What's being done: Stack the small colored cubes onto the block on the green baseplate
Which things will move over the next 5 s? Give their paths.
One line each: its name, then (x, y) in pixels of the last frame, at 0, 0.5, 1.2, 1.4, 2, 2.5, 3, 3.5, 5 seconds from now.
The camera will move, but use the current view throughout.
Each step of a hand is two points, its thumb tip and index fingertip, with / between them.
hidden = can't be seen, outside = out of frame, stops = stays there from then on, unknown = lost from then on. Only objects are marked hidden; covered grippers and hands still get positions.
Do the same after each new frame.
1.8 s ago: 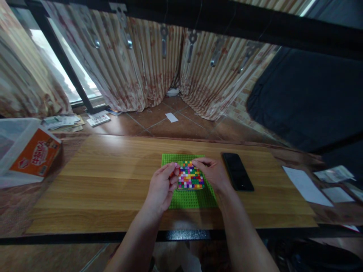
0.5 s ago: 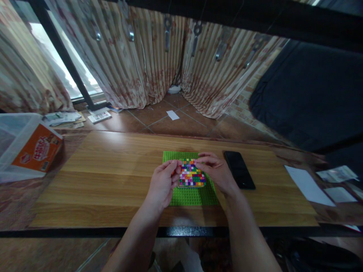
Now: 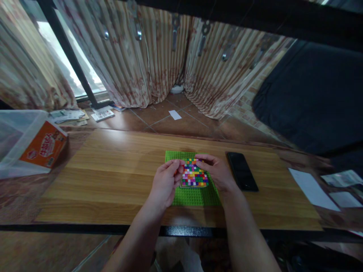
magenta cube: hidden hidden (181, 165) (181, 164) (181, 165) (187, 160) (191, 163) (200, 158) hidden
orange cube: hidden hidden hidden hidden hidden hidden hidden (179, 160) (188, 162)
left hand: (183, 161)/(185, 165) (166, 154)/(177, 154) (165, 151)/(186, 153) (166, 152)/(185, 152) (170, 153)/(187, 153) (190, 162)/(190, 166) (194, 164)/(191, 171) (179, 158)/(179, 162) (190, 161)/(188, 169)
right hand: (195, 163)/(196, 157) (195, 163)/(194, 160) (181, 167)/(175, 165) (183, 165)/(178, 167) (185, 165)/(182, 167) (189, 162)/(189, 159) (195, 160)/(192, 161) (202, 158)/(201, 158) (191, 162)/(187, 160)

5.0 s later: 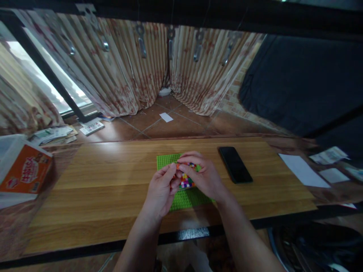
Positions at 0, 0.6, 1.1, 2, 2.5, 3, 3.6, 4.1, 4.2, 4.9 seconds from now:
handful of small colored cubes: hidden hidden hidden (165, 179) (165, 176) (165, 175) (157, 178) (161, 179) stops
orange cube: (178, 165) (194, 162) (190, 162) hidden hidden hidden hidden hidden hidden hidden
yellow cube: hidden hidden hidden hidden hidden (171, 172) (198, 156) (192, 160) (191, 160) (189, 160)
left hand: (178, 164)/(179, 172) (170, 164)/(171, 167) (171, 165)/(172, 167) (167, 166)/(171, 167) (157, 161)/(169, 160) (150, 159)/(169, 155) (151, 164)/(160, 164) (157, 164)/(164, 164) stops
right hand: (181, 165)/(176, 164) (196, 164)/(194, 163) (191, 164)/(189, 163) (189, 159)/(186, 161) (190, 158)/(187, 160) (174, 173)/(169, 171) (198, 158)/(198, 158) (194, 160)/(190, 162) (194, 160)/(189, 162) (190, 160)/(189, 159)

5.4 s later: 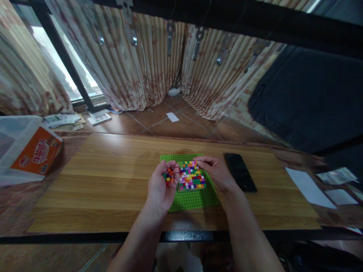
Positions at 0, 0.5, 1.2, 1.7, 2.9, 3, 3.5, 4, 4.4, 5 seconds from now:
handful of small colored cubes: (169, 175) (169, 173) (174, 175) (165, 172) (169, 173) (170, 172) (176, 177) (171, 176) (164, 175) (164, 175)
pink cube: hidden hidden (179, 169) (206, 157) (197, 161) stops
orange cube: hidden (173, 169) (178, 165) (167, 164) (172, 165) (173, 164) (180, 167) (197, 160) (200, 164) (198, 163)
left hand: (166, 162)/(173, 164) (163, 158)/(174, 159) (162, 155)/(182, 152) (155, 156)/(168, 152) (160, 156)/(173, 153) (160, 155)/(176, 153) (164, 156)/(185, 155) (161, 155)/(180, 154) (156, 156)/(168, 154) (156, 156)/(168, 154)
right hand: (196, 162)/(194, 161) (199, 159)/(196, 157) (181, 169)/(178, 167) (208, 158)/(205, 156) (199, 162)/(196, 160) (202, 160)/(199, 157) (185, 169)/(178, 165) (199, 162)/(194, 159) (201, 166)/(200, 166) (197, 165)/(197, 159)

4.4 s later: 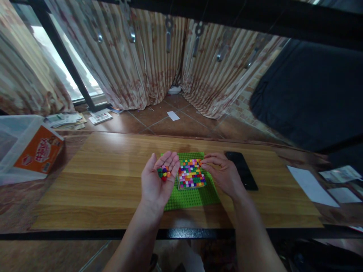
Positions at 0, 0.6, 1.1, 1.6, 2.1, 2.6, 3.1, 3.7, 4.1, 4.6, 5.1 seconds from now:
handful of small colored cubes: (164, 173) (164, 173) (167, 173) (169, 173) (164, 172) (164, 173) (164, 173) (167, 172) (172, 172) (170, 173) (165, 175)
orange cube: hidden hidden (171, 174) (174, 174) (190, 163) (200, 162) (199, 161) (199, 160) hidden hidden hidden
orange cube: hidden hidden hidden hidden hidden hidden hidden hidden (180, 169) (185, 164) (196, 162)
yellow cube: hidden hidden hidden hidden (167, 174) (166, 175) (166, 175) (170, 174) (175, 175) (173, 175) (165, 178)
left hand: (156, 154)/(168, 153) (156, 154)/(168, 152) (159, 154)/(172, 152) (156, 152)/(175, 150) (153, 154)/(168, 151) (156, 156)/(167, 156) (156, 156)/(167, 157) (156, 152)/(174, 152) (157, 151)/(180, 149) (156, 152)/(175, 149) (167, 161)/(169, 161)
right hand: (201, 165)/(200, 164) (197, 164)/(198, 158) (195, 163)/(196, 159) (179, 175)/(176, 173) (194, 165)/(192, 166) (199, 163)/(200, 163) (198, 163)/(197, 159) (207, 155)/(206, 153) (187, 169)/(182, 167) (186, 167)/(183, 167) (193, 165)/(197, 165)

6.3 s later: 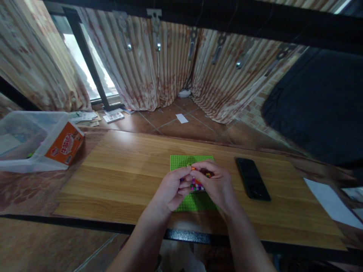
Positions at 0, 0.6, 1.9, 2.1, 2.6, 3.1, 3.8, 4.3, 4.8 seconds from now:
yellow cube: hidden hidden hidden hidden hidden hidden (176, 175) (180, 174) (198, 168)
left hand: (194, 170)/(191, 174) (189, 168)/(185, 172) (192, 169)/(186, 174) (191, 170)/(187, 174) (192, 168)/(187, 174) (191, 170)/(187, 174) (165, 152)/(179, 154) (162, 151)/(182, 151) (175, 164)/(179, 164)
right hand: (192, 171)/(190, 170) (195, 170)/(193, 170) (191, 169)/(193, 165) (190, 170)/(193, 164) (192, 168)/(191, 164) (190, 167)/(191, 164) (205, 158)/(201, 157) (181, 176)/(178, 176) (199, 169)/(197, 167)

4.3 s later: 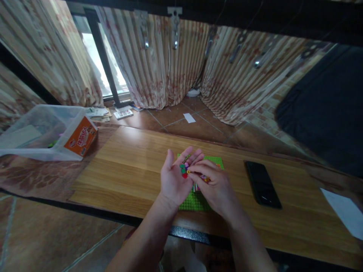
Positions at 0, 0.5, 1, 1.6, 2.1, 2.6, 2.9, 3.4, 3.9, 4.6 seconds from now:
handful of small colored cubes: (184, 169) (181, 175) hidden hidden hidden hidden (182, 169) (185, 168) (177, 169) (180, 172)
yellow cube: (188, 172) (207, 168) (201, 169) (201, 170) hidden hidden hidden hidden hidden hidden
dark green cube: hidden hidden hidden hidden hidden hidden (187, 168) (190, 168) (214, 164) (203, 168)
left hand: (172, 149)/(192, 149) (183, 162)/(187, 163) (198, 170)/(194, 169) (198, 171)/(194, 169) (196, 169)/(193, 172) (190, 163)/(193, 167) (172, 151)/(185, 152) (173, 149)/(191, 150) (171, 152)/(180, 154) (176, 155)/(185, 158)
right hand: (190, 174)/(186, 174) (207, 169)/(205, 167) (204, 170)/(198, 170) (203, 169)/(200, 167) (202, 164)/(203, 161) (200, 164)/(201, 163) (208, 162)/(204, 161) (192, 170)/(189, 168) (215, 165)/(211, 161) (206, 170)/(204, 167)

